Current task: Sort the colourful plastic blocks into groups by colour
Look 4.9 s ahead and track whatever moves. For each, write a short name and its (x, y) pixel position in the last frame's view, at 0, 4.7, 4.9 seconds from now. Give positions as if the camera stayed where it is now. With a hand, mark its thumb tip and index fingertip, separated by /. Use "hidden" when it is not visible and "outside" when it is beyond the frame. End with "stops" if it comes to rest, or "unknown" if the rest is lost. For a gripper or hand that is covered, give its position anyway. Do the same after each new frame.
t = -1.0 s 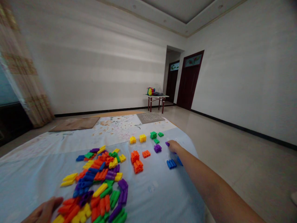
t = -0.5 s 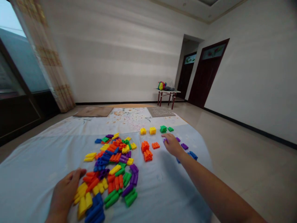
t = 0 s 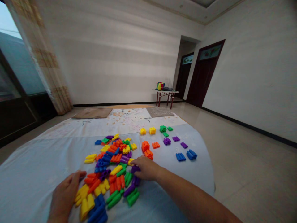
right hand: (136, 174)/(131, 166) (123, 207)/(121, 183) (128, 204)/(122, 186)

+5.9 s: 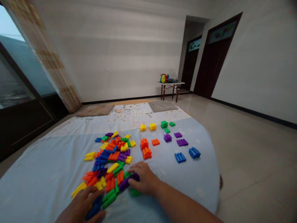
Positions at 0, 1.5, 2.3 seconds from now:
blue ridged block: (95, 208) (110, 173) (101, 160)
left hand: (102, 209)/(104, 192) (116, 171)/(115, 163) (104, 158)/(101, 156)

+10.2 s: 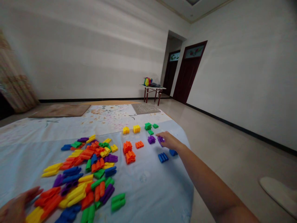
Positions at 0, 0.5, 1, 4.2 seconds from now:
green ridged block: (118, 202) (118, 202) (118, 202) (118, 190)
right hand: (162, 143)/(155, 137) (165, 144)/(158, 138) (125, 178)/(117, 173) (121, 198)/(112, 188)

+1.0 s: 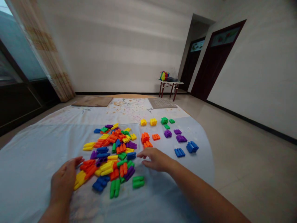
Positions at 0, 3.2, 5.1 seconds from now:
green ridged block: (138, 181) (138, 171) (170, 123)
right hand: (143, 163)/(137, 157) (140, 178)/(132, 168) (172, 126)/(168, 121)

